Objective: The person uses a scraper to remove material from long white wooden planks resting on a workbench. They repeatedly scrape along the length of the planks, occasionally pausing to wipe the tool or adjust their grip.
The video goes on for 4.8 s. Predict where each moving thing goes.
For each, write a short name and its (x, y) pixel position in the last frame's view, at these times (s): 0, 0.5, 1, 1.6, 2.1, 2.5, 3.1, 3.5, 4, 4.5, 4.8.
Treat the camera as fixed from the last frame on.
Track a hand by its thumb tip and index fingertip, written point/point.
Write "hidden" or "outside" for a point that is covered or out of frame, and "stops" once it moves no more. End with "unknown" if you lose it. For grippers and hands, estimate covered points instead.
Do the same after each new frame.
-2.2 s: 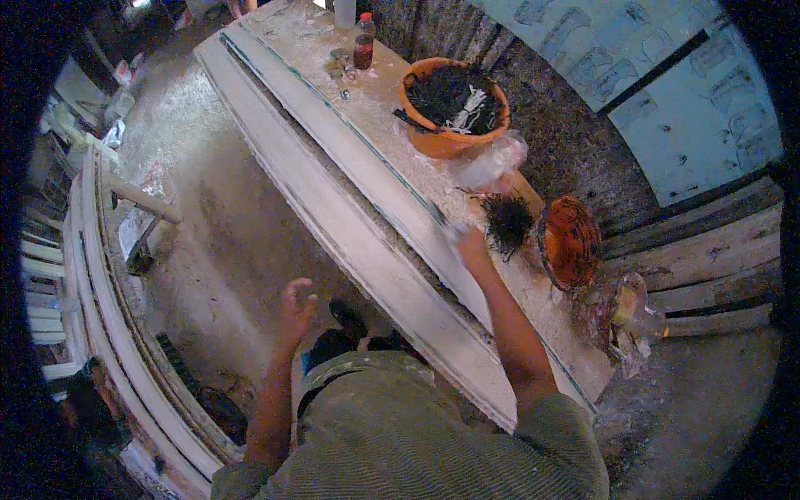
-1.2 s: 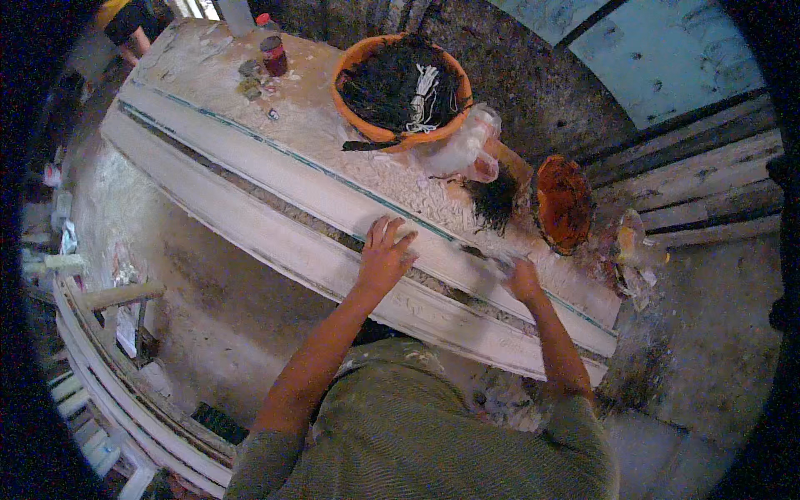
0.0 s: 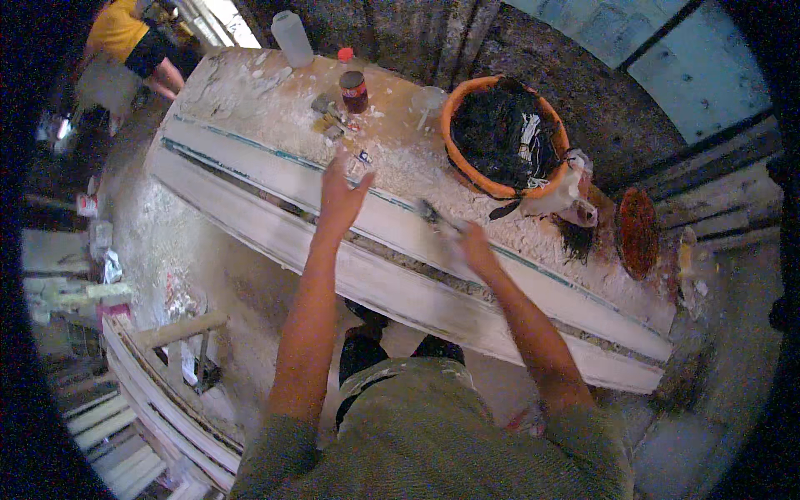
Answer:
metal scraper: (436, 217) (437, 206) (260, 143) (229, 139) (317, 169) (241, 134) (222, 127) (198, 124) (200, 120) (208, 130) (192, 116)
left hand: (371, 175)/(342, 149) (214, 263)/(199, 254) (200, 230)/(189, 217) (190, 221)/(183, 205) (172, 237)/(167, 224) (156, 207)/(154, 189) (161, 209)/(158, 194) (161, 211)/(158, 196) (156, 202)/(156, 189) (144, 209)/(146, 200) (141, 197)/(142, 186)
right hand: (443, 239)/(449, 226) (450, 230)/(457, 221) (265, 160)/(276, 151) (235, 161)/(239, 155) (322, 192)/(328, 176) (247, 154)/(254, 147) (225, 140)/(237, 133) (201, 136)/(209, 131) (203, 126)/(212, 129) (216, 140)/(215, 129) (195, 127)/(198, 117)

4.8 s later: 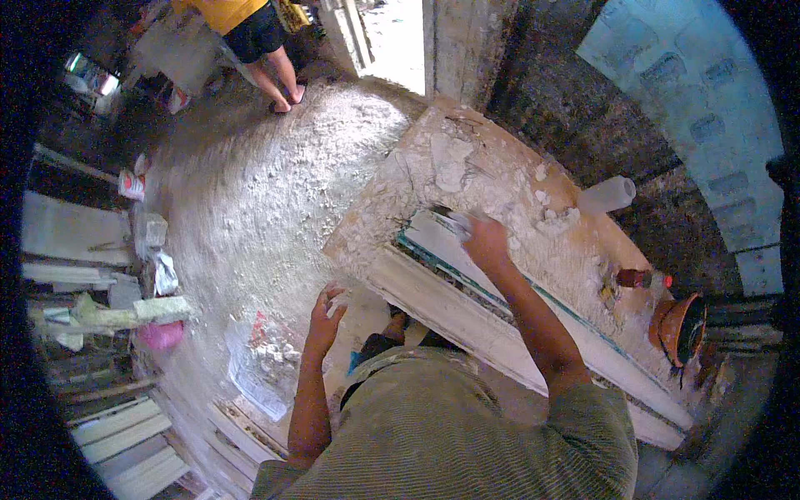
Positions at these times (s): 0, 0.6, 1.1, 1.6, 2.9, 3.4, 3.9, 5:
metal scraper: (450, 217) (485, 286) (457, 284) (469, 277) (584, 342) (625, 370) (597, 358) (655, 395)
left hand: (344, 308)/(336, 285) (373, 310)/(366, 290) (446, 301)/(447, 290) (455, 278)/(461, 267) (574, 345)/(577, 334) (617, 372)/(616, 362) (595, 363)/(595, 352) (652, 397)/(650, 390)
right hand: (462, 241)/(463, 225) (502, 301)/(504, 286) (468, 331)/(476, 300) (508, 405)/(519, 402) (482, 445)/(486, 444) (451, 458)/(449, 461) (473, 467)/(473, 467) (503, 483)/(504, 485)

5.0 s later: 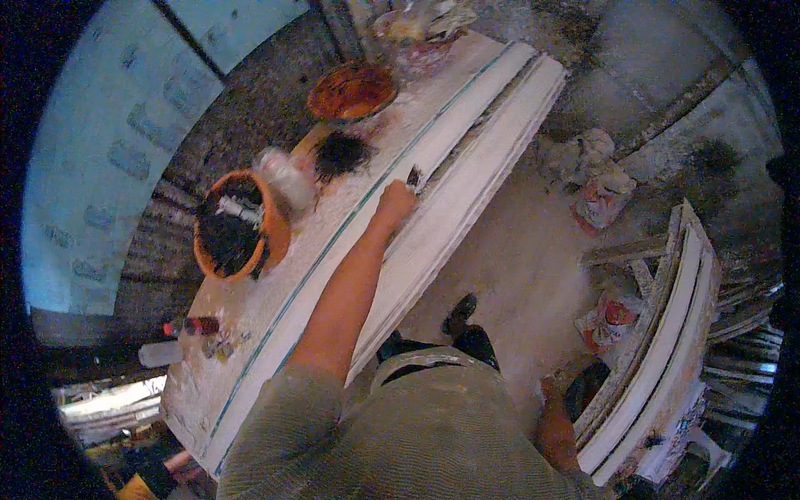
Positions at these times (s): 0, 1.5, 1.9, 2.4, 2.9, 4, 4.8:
metal scraper: (411, 181) (482, 98) (517, 63) (520, 63) (523, 79) (504, 82) (452, 142)
left hand: (409, 192)/(402, 193) (483, 102)/(475, 104) (517, 69)/(510, 71) (525, 72)/(520, 73) (535, 86)/(521, 75) (448, 281)/(435, 285) (473, 300)/(462, 308)
right hand: (546, 373)/(552, 367) (604, 264)/(611, 261) (609, 209)/(613, 207) (582, 92)/(575, 95) (545, 77)/(531, 69) (505, 90)/(496, 93) (469, 130)/(459, 129)

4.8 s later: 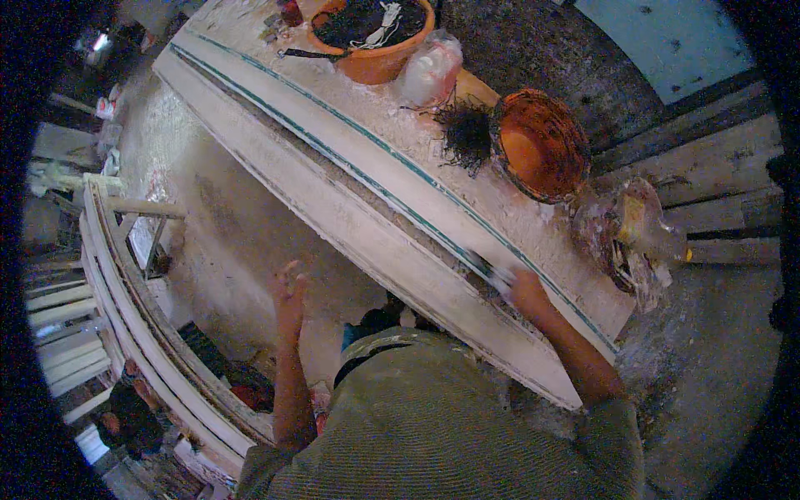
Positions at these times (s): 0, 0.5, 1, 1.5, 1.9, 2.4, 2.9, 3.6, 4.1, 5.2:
metal scraper: (485, 266) (361, 171) (558, 324) (529, 276) (527, 273) (492, 228) (411, 207) (223, 77) (243, 87) (181, 61)
left hand: (301, 277)/(296, 266) (342, 265)/(340, 249) (344, 275)/(341, 261) (377, 263)/(383, 247) (352, 284)/(350, 268) (325, 267)/(324, 253) (242, 215)/(239, 202) (245, 165)/(239, 140) (199, 129)/(193, 113) (156, 104)/(158, 99)
right hand: (497, 288)/(501, 276) (374, 191)/(375, 188) (563, 344)/(568, 332) (540, 305)/(545, 298) (531, 293)/(535, 285) (490, 248)/(498, 237) (425, 227)/(428, 206) (238, 87)/(240, 83) (252, 96)/(259, 87) (182, 68)/(187, 60)

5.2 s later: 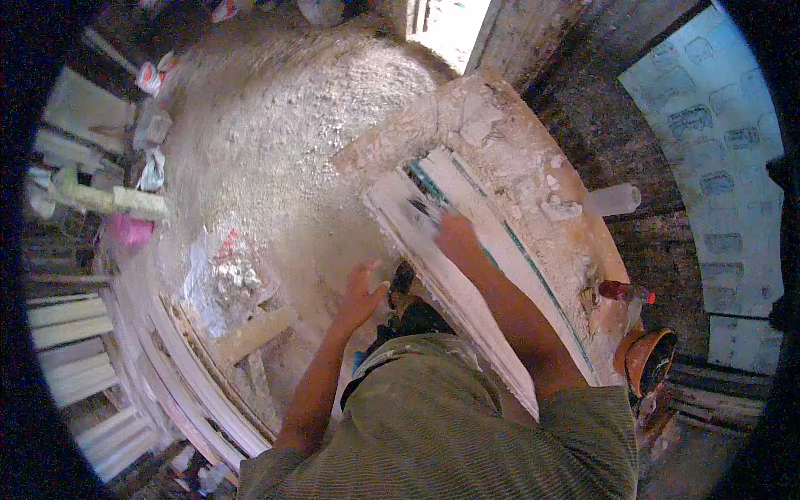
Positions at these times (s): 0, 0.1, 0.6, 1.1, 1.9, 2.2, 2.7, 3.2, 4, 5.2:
metal scraper: (424, 210) (400, 183) (456, 247) (427, 212) (404, 166) (404, 163) (391, 180) (397, 196) (415, 181) (384, 210)
left hand: (384, 289)/(373, 266) (384, 270)/(374, 245) (353, 256)/(347, 243) (382, 196)/(370, 186) (320, 208)/(320, 207) (315, 216)/(315, 218) (309, 219)/(309, 221) (297, 235)/(299, 239) (374, 196)/(366, 185) (353, 147)/(353, 150)
right hand: (436, 237)/(442, 222) (415, 214)/(421, 202) (462, 264)/(464, 264) (431, 232)/(436, 216) (420, 171)/(422, 170) (418, 170)/(421, 167) (412, 184)/(417, 180) (414, 208)/(416, 202) (422, 189)/(428, 192) (399, 229)/(402, 221)

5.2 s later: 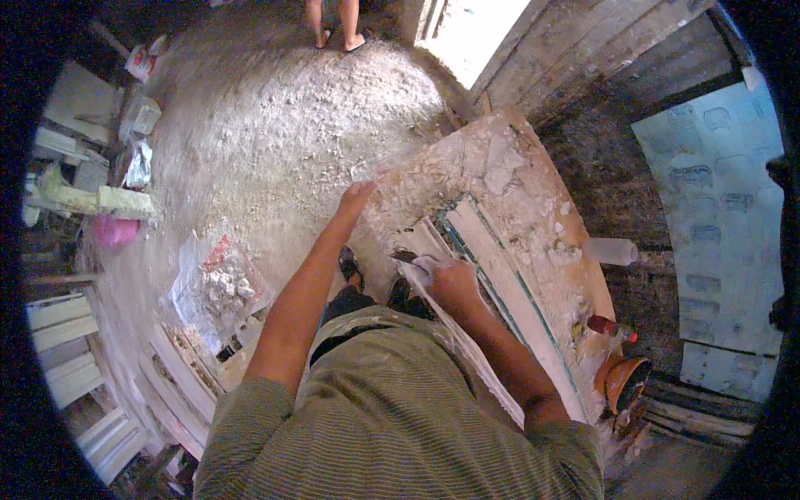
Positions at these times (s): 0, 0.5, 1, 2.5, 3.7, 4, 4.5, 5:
metal scraper: (409, 257) (409, 248) (437, 258) (421, 230) (443, 386) (449, 390) (449, 313) (429, 264)
left hand: (375, 185)/(372, 184) (327, 222)/(331, 226) (405, 239)/(398, 233) (323, 305)/(318, 307) (314, 289)/(308, 297) (315, 287)/(306, 293) (320, 236)/(312, 239) (405, 267)/(408, 270)
right hand: (423, 278)/(425, 270) (418, 269)/(417, 263) (448, 276)/(448, 265) (433, 263)/(435, 245) (432, 394)/(442, 392) (436, 399)/(446, 396) (438, 331)/(449, 319) (414, 300)/(436, 287)

